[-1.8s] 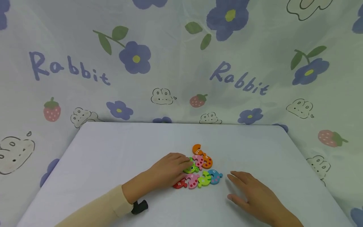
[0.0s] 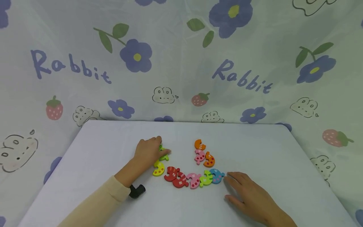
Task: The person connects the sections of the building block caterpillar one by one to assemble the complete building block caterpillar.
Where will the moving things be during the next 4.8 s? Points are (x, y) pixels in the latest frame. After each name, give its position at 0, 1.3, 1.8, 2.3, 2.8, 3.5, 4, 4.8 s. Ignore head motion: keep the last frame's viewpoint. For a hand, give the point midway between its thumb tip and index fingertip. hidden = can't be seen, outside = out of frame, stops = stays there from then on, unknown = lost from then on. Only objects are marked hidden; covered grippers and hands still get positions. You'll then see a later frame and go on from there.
green caterpillar head block: (163, 153) (156, 176) (154, 183) (153, 194) (151, 194) stops
red number 2 block: (172, 174) (172, 174) (172, 174) (172, 174) (171, 175) (171, 177) (170, 181) (161, 192)
yellow dotted body block: (159, 169) (167, 168) stops
left hand: (160, 151) (151, 172) (151, 186) (150, 200) (148, 199) stops
right hand: (222, 191) (216, 179) (200, 176) (178, 178) (171, 180) (173, 182) (169, 186) (158, 198)

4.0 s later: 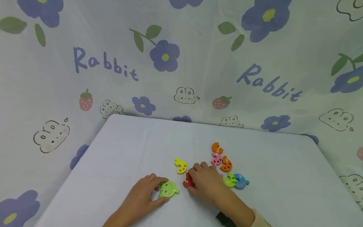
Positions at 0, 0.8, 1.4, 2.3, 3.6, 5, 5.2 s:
red number 2 block: (189, 180) (180, 189) (180, 190) (181, 190) (180, 190) stops
left hand: (165, 193) (165, 193) (165, 193) (165, 193) (164, 193) (159, 188) (157, 188)
right hand: (186, 185) (175, 195) (174, 196) (175, 196) (196, 191) (209, 175) (217, 170)

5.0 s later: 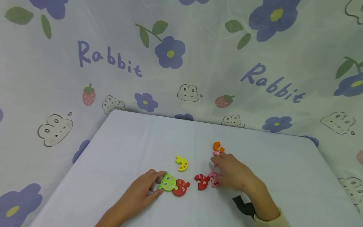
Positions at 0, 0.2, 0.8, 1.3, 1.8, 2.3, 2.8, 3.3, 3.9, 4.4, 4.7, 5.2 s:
red number 2 block: (180, 188) (179, 188) (177, 191) (176, 189) (176, 189) (176, 189) (176, 189) (174, 191) (173, 193) stops
orange dotted number 3 block: (227, 164) (227, 164) (227, 163) (223, 163) (205, 175) (187, 190) (186, 191) (186, 192) (183, 197) stops
yellow dotted body block: (182, 163) (182, 163) (182, 163) (182, 163) (182, 163) (182, 163) (182, 163) (182, 163) (182, 163) (182, 163) (182, 164) (182, 171)
right hand: (210, 173) (218, 168) (222, 166) (217, 165) (199, 176) (180, 195) (181, 195) (198, 181) (204, 175) (186, 170) (178, 167) (179, 175)

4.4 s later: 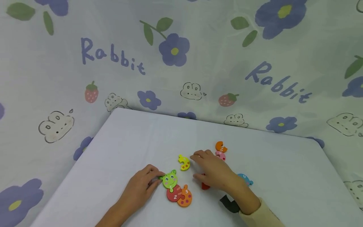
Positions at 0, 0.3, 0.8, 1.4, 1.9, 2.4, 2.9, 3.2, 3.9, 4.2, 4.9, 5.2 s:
red number 2 block: (174, 194) (174, 194) (174, 194) (174, 194) (174, 194) (174, 194) (174, 194) (173, 197) (172, 200) (172, 200) (162, 200) (160, 200)
red number 8 block: (205, 185) (205, 185) (205, 181) (204, 178) (207, 182) (207, 182) (207, 182) (205, 183) (195, 183) (189, 182) stops
orange dotted number 3 block: (185, 198) (185, 198) (185, 198) (185, 198) (185, 198) (185, 198) (185, 198) (183, 203) (182, 207) (181, 209) (169, 212) (167, 212)
pink dotted number 4 block: (219, 178) (219, 178) (219, 178) (219, 178) (219, 178) (222, 179) (222, 181) (215, 184) (196, 199) (188, 201) (180, 203) (178, 203)
yellow dotted body block: (184, 163) (184, 163) (185, 170) (191, 171) stops
right hand: (188, 169) (181, 167) (181, 175) (193, 178) (215, 185) (219, 185) (216, 186) (210, 189) (188, 206) (182, 206) (173, 208) (172, 208)

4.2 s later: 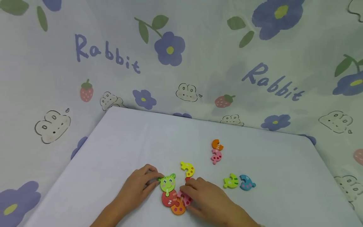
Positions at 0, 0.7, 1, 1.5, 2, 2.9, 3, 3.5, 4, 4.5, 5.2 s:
green caterpillar head block: (167, 183) (163, 183) (161, 183) (161, 183) (162, 182) (161, 167) stops
red number 2 block: (169, 199) (159, 199) (158, 198) (157, 198) (158, 198) (159, 180) (160, 179) (161, 178) (155, 179) stops
red number 8 block: (188, 180) (188, 180) (188, 180) (193, 187) (202, 183) (218, 176) stops
orange dotted number 3 block: (178, 207) (166, 210) (164, 210) (163, 209) (164, 210) (161, 190) stops
pink dotted number 4 block: (185, 199) (177, 201) (175, 201) (174, 200) (175, 200) (172, 183) stops
green striped body block: (231, 182) (231, 182) (231, 182) (231, 182) (231, 182) (231, 182) (231, 182) (231, 182) (231, 182) (232, 183) (206, 177)
left hand: (157, 183) (153, 181) (153, 180) (152, 180) (160, 184) (162, 186) (162, 185) (162, 184) (162, 184) (162, 185) (163, 188)
right hand: (179, 204) (170, 207) (169, 207) (186, 195) (193, 189) (231, 182) (234, 183) (240, 185) (235, 185) (225, 186) (199, 181)

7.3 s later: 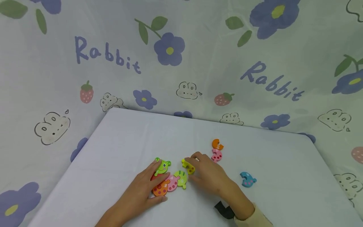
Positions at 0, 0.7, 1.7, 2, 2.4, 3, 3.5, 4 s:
pink dotted number 4 block: (171, 183) (171, 183) (171, 183) (173, 181) (172, 177) (170, 175) stops
green striped body block: (181, 179) (181, 179) (181, 179) (181, 176) (179, 171) (176, 168) stops
blue body block: (247, 179) (247, 179) (247, 182) (235, 179) (206, 178) (184, 176) stops
yellow dotted body block: (189, 166) (199, 172) stops
right hand: (183, 172) (197, 177) (240, 185) (230, 181) (199, 179) (178, 179) (178, 181) (193, 175)

